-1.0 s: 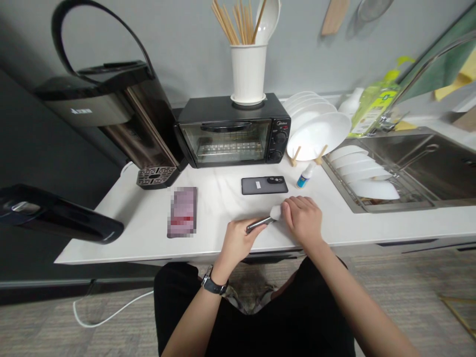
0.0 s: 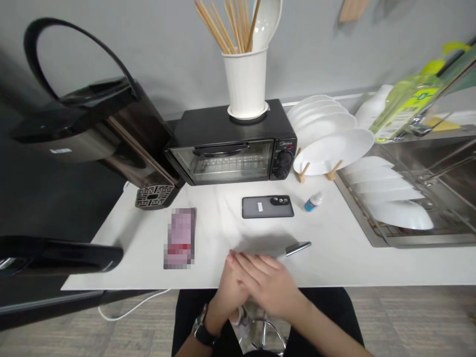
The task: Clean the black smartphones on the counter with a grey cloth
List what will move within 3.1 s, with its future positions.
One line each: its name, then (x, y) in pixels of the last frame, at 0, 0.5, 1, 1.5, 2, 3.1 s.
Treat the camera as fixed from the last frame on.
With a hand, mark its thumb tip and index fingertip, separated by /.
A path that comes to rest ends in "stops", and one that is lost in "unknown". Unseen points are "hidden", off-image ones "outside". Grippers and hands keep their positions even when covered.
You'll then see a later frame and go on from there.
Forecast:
black smartphone: (281, 255) (282, 251) (275, 260) (276, 259) (283, 250) (274, 248)
grey cloth: (260, 255) (262, 273) (287, 251) (285, 262) (259, 275) (255, 266)
left hand: (254, 270)/(260, 265) (261, 268)/(264, 273) (268, 268)/(269, 268) (267, 269)/(270, 267) (261, 268)/(264, 276) (254, 262)/(258, 267)
right hand: (242, 283)/(230, 260) (261, 272)/(253, 258) (287, 254)/(281, 253) (286, 257)/(280, 244) (266, 269)/(261, 256) (240, 282)/(229, 261)

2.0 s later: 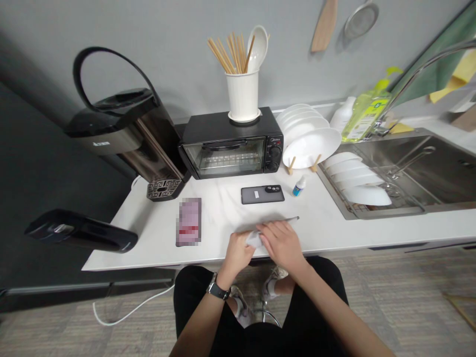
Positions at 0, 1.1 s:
right hand: (262, 234)/(258, 227) (243, 245)/(233, 230)

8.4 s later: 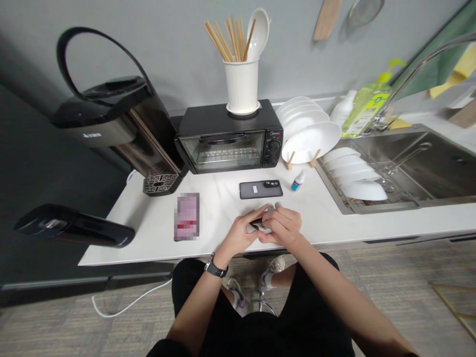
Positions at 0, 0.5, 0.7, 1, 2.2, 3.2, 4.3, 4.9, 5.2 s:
grey cloth: (268, 218) (300, 220) (301, 215) (305, 216) (249, 218) (256, 226) (274, 210) (277, 217) (260, 213)
left hand: (261, 226)/(271, 212) (256, 225)/(267, 213) (255, 225)/(262, 213) (252, 234)/(265, 214) (242, 233)/(235, 205) stops
right hand: (256, 232)/(265, 231) (318, 206)/(301, 212) (312, 204)/(308, 206) (313, 207)/(309, 203) (236, 243)/(238, 218) (255, 250)/(248, 230) (259, 229)/(263, 210) (269, 240)/(266, 222) (241, 240)/(249, 217)

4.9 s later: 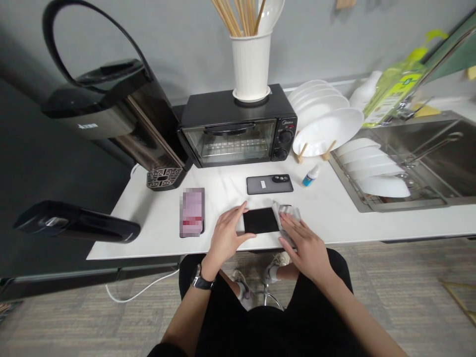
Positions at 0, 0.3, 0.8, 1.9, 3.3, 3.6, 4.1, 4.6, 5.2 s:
black smartphone: (268, 220) (271, 219) (268, 220) (278, 218) (276, 218) (275, 217) (279, 216) (259, 219) (262, 219)
grey cloth: (288, 215) (269, 210) (287, 215) (260, 219) (267, 215) (259, 227) (255, 218) (282, 215) (282, 212)
left hand: (253, 236)/(247, 203) (252, 233)/(247, 202) (253, 236)/(247, 202) (252, 233)/(246, 202) (250, 232)/(246, 202) (246, 232)/(246, 202) (246, 230)/(245, 202) (252, 233)/(247, 201) (255, 234)/(248, 202)
right hand: (280, 239)/(276, 220) (249, 239)/(257, 214) (279, 237)/(278, 219) (245, 246)/(253, 215) (251, 236)/(262, 210) (255, 257)/(256, 230) (241, 242)/(250, 215) (277, 230)/(283, 207) (268, 232)/(278, 206)

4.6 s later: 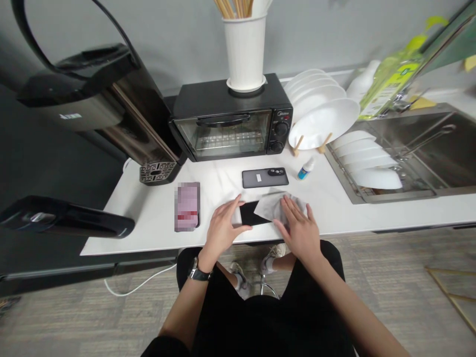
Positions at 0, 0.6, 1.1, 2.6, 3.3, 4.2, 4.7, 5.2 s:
black smartphone: (254, 212) (257, 212) (253, 215) (268, 209) (275, 209) (267, 211) (271, 211) (271, 211)
dark translucent phone case: (265, 178) (265, 178) (265, 178) (265, 178) (265, 178) (265, 178) (269, 177) (255, 179)
grey cloth: (277, 207) (277, 204) (268, 208) (266, 211) (257, 214) (294, 207) (314, 200) (333, 203)
left hand: (248, 226)/(242, 195) (250, 227)/(243, 195) (250, 227)/(243, 195) (250, 225)/(242, 195) (249, 225)/(243, 195) (250, 226)/(244, 195) (261, 195)/(258, 173) (244, 177)/(246, 177)
right hand: (272, 222)/(278, 200) (263, 225)/(273, 199) (262, 227)/(269, 200) (252, 237)/(257, 205) (243, 241)/(252, 206) (273, 226)/(280, 199) (305, 208)/(299, 203) (309, 215)/(305, 203)

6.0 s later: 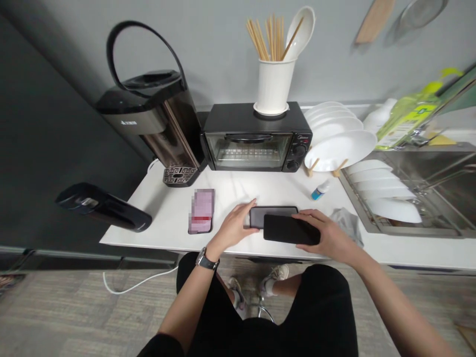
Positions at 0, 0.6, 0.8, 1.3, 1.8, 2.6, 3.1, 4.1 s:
black smartphone: (292, 229) (274, 224) (279, 223) (278, 221) (278, 220) (277, 225) (275, 221) (283, 220)
dark translucent phone case: (273, 213) (267, 223) hidden hidden hidden hidden hidden hidden
grey cloth: (346, 226) (346, 226) (346, 226) (346, 226) (346, 226) (346, 226) (346, 226) (270, 222)
left hand: (257, 230)/(257, 198) (259, 238)/(261, 206) (259, 236)/(261, 204) (259, 232)/(261, 203) (261, 229)/(264, 202) (260, 233)/(263, 207) (258, 231)/(260, 205) (260, 233)/(260, 203)
right hand: (296, 241)/(290, 217) (280, 235)/(277, 212) (295, 231)/(294, 209) (294, 230)/(293, 210) (296, 230)/(293, 212) (298, 230)/(295, 212) (297, 232)/(292, 222) (252, 241)/(256, 219)

